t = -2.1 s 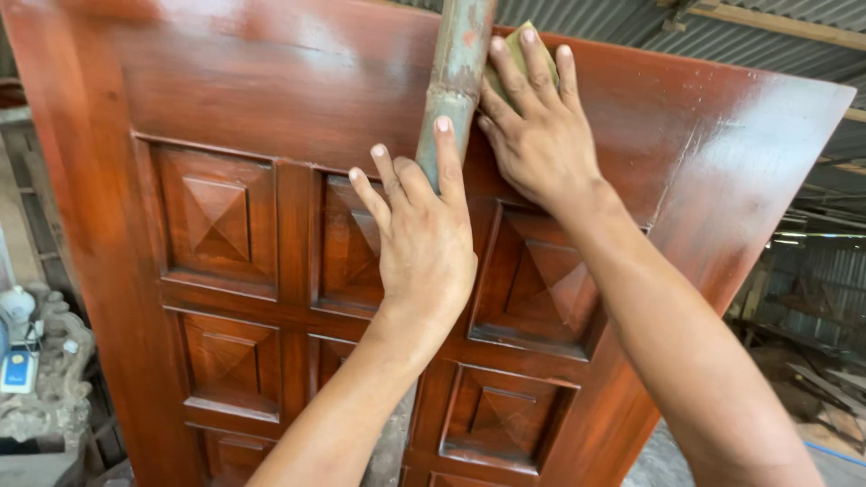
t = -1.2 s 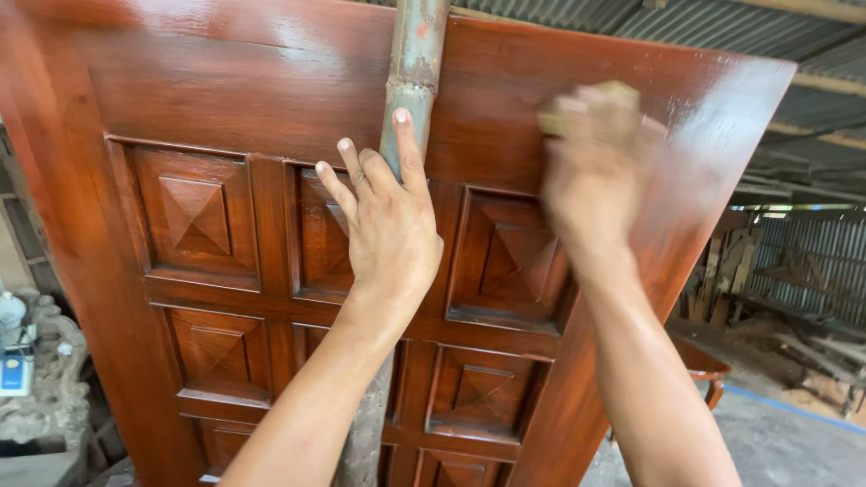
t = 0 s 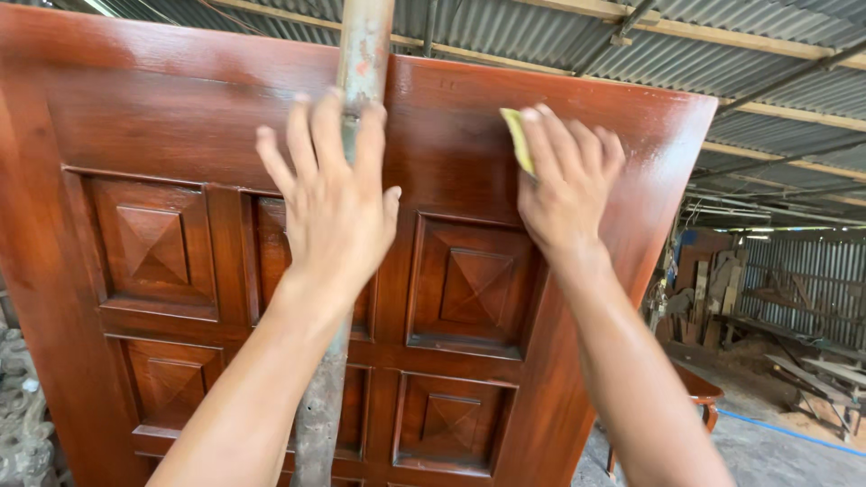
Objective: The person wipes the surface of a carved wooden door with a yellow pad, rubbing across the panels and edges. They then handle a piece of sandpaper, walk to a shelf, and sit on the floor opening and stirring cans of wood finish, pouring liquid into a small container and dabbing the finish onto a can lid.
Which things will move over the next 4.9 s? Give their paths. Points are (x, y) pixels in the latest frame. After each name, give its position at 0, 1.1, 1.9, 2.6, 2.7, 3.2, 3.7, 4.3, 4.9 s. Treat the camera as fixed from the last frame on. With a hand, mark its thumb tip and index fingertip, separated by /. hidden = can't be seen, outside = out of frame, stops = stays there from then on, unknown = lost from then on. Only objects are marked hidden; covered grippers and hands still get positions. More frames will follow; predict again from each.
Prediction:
folded sandpaper piece, grey with yellow back: (520, 139) (537, 146) (474, 141) (555, 142) (416, 140) (628, 264) (599, 303) (553, 164) (620, 318)
left hand: (390, 195)/(379, 118) (366, 194)/(358, 98) (369, 191)/(361, 94) (374, 194)/(363, 98) (374, 193)/(358, 96) (426, 215)/(403, 235) (593, 243)/(577, 157) (420, 206)/(426, 181) (440, 230)/(437, 219)
right hand: (525, 160)/(523, 115) (546, 186)/(537, 139) (475, 169)/(491, 126) (529, 165)/(555, 119) (454, 175)/(452, 126) (649, 271)/(638, 256) (624, 309)/(635, 297) (569, 175)/(564, 141) (627, 329)/(629, 309)

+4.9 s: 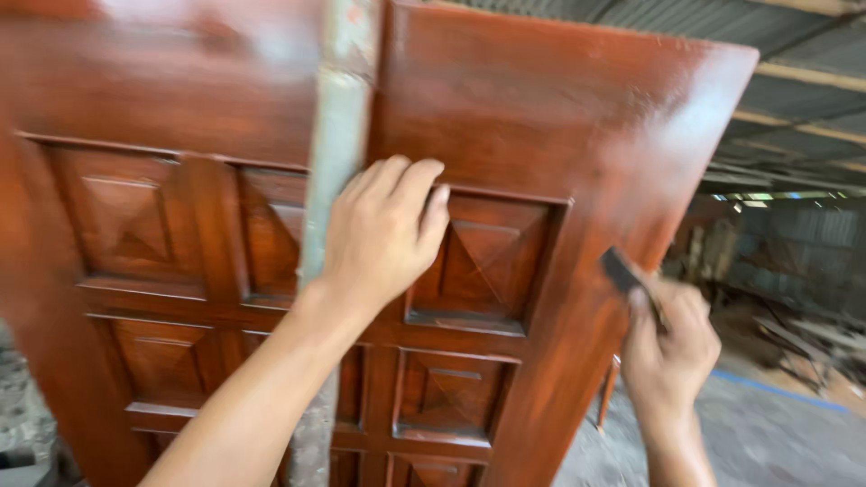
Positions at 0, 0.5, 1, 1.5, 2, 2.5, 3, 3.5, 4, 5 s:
folded sandpaper piece, grey with yellow back: (628, 281) outside outside outside outside hidden hidden hidden hidden hidden
left hand: (439, 193)/(435, 180) outside outside outside outside unknown
right hand: (636, 294)/(640, 274) outside outside outside outside outside outside unknown

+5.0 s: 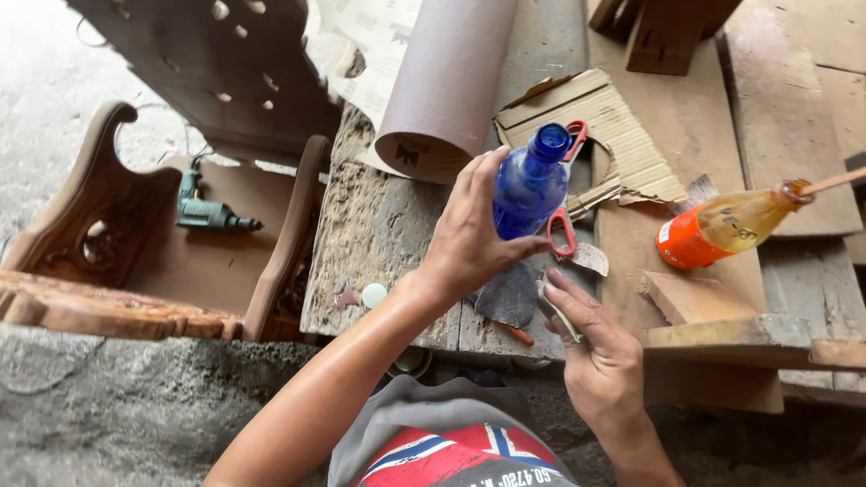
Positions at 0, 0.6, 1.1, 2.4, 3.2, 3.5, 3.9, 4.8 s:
folded sandpaper piece, grey with yellow back: (558, 310) (569, 447) outside outside outside outside outside outside
blue bottle: (528, 188) (552, 205) outside outside (536, 267) (536, 192) (529, 190) (544, 317)
left hand: (549, 243)/(500, 144) (603, 169)/(586, 173) outside/(568, 481) outside/(575, 483) unknown
right hand: (557, 317)/(548, 286) (566, 464)/(582, 445) outside outside outside outside outside outside

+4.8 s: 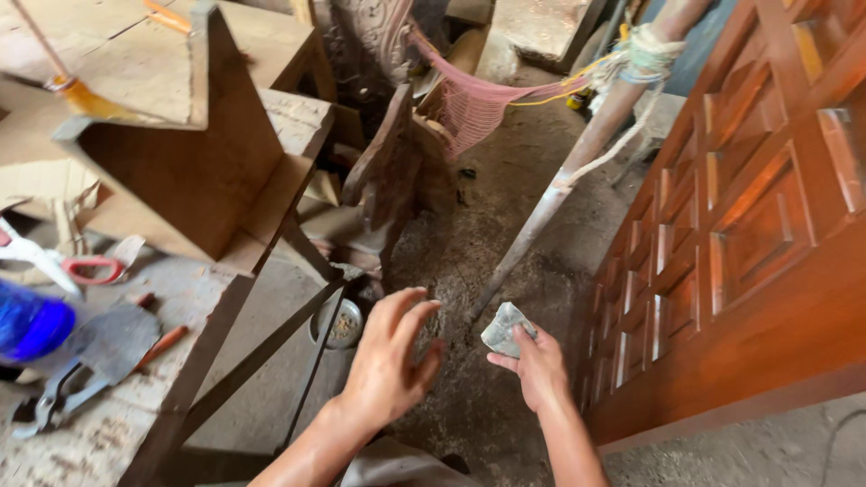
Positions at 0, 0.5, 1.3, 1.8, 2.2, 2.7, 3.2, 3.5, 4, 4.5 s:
folded sandpaper piece, grey with yellow back: (507, 329) (547, 313) (619, 217) (731, 125) (787, 88) hidden hidden hidden hidden hidden
left hand: (437, 343)/(434, 302) (516, 260)/(524, 227) (594, 179)/(605, 145) (688, 52)/outside outside outside unknown
right hand: (518, 327)/(507, 321) (556, 314)/(548, 306) (629, 221)/(616, 213) (734, 136)/(735, 120) (792, 90)/(819, 77) unknown

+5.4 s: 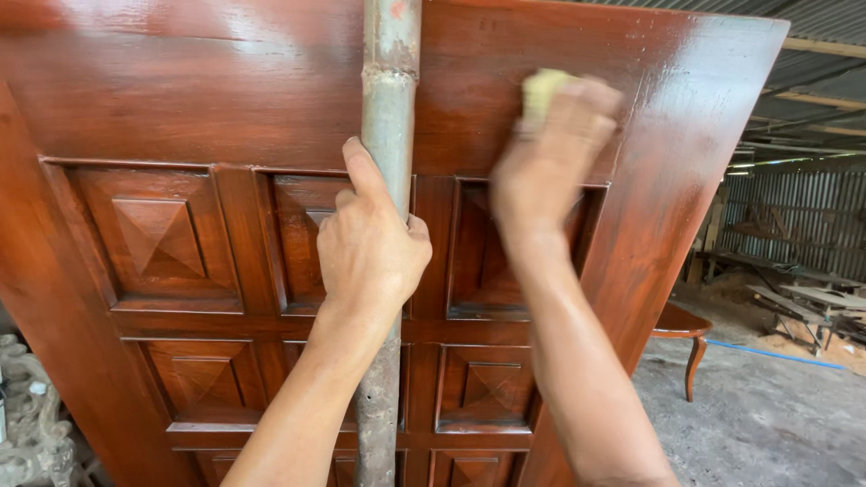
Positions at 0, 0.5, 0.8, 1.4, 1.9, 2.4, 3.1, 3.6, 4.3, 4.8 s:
folded sandpaper piece, grey with yellow back: (547, 99) (495, 73) (580, 71) (563, 70) (519, 72) (545, 77) (560, 71) (560, 74) (548, 74) (654, 78)
left hand: (410, 219)/(341, 137) (413, 222)/(343, 139) (410, 220)/(344, 140) (412, 221)/(342, 138) (411, 220)/(340, 138) (413, 182)/(446, 95) (406, 182)/(421, 89) stops
right hand: (527, 120)/(559, 74) (529, 125)/(514, 85) (565, 112)/(529, 71) (535, 121)/(514, 86) (545, 119)/(523, 90) (552, 123)/(529, 91) (547, 120)/(523, 86) (548, 123)/(532, 92) (551, 126)/(530, 90) (637, 136)/(651, 96)

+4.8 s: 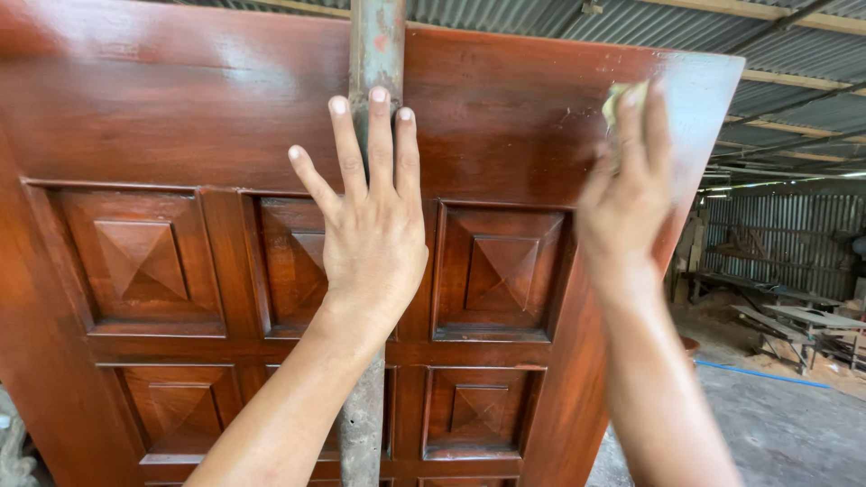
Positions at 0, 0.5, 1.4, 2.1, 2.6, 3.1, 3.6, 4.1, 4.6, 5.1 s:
folded sandpaper piece, grey with yellow back: (621, 106) (526, 126) (449, 120) (459, 91) (437, 73) (459, 98) (520, 307) (524, 267) (585, 124) (524, 98)
left hand: (384, 208)/(398, 113) (390, 209)/(400, 118) (387, 210)/(401, 117) (382, 211)/(395, 113) (386, 207)/(396, 115) (399, 203)/(402, 118) (521, 325)/(487, 256) (508, 269)/(500, 272) (444, 200)/(455, 142) (412, 162)/(437, 96)
right hand: (608, 159)/(619, 121) (483, 146)/(513, 108) (471, 155)/(487, 106) (449, 138)/(471, 91) (446, 139)/(427, 86) (470, 149)/(460, 111) (538, 288)/(542, 277) (574, 301)/(520, 264) (582, 152)/(582, 119) (541, 145)/(519, 110)

